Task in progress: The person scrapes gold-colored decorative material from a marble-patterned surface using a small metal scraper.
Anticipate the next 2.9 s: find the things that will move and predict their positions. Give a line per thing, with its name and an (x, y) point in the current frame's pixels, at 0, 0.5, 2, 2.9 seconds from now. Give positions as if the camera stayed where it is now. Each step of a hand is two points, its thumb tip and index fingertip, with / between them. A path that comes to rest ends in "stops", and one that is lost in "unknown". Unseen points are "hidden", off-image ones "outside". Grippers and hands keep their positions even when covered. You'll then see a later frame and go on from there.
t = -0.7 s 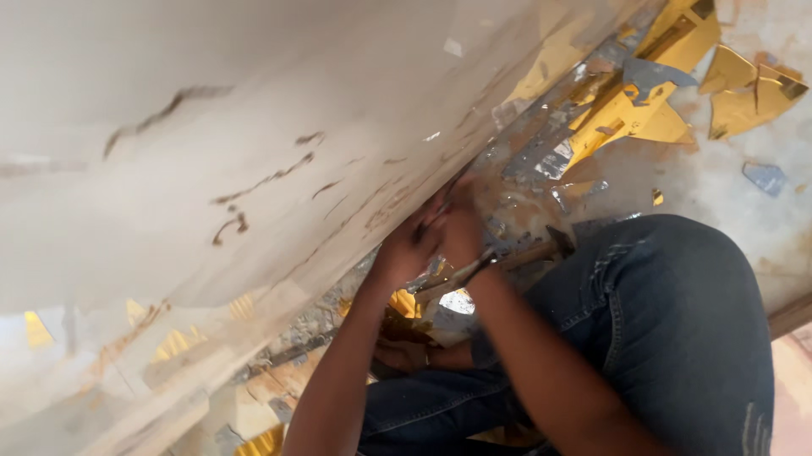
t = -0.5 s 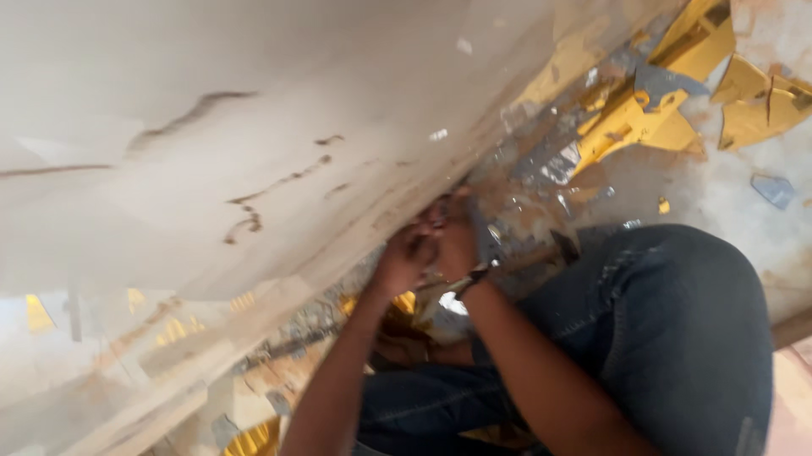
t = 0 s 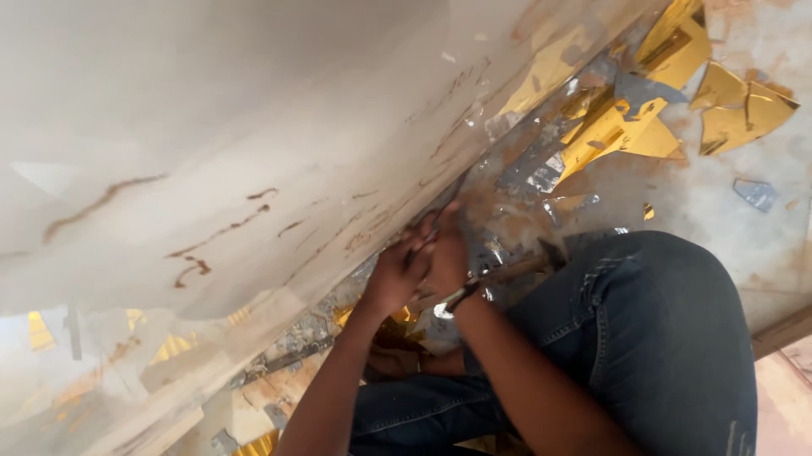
small metal scraper with brown handle: (438, 213) (427, 224) (536, 230) (537, 233)
left hand: (431, 252)/(433, 245) (414, 262)/(412, 265) (432, 300)/(443, 302) (474, 298)/(463, 274)
right hand: (460, 206)/(431, 232) (443, 215)/(415, 243) (530, 214)/(528, 218) (532, 245)/(534, 229)

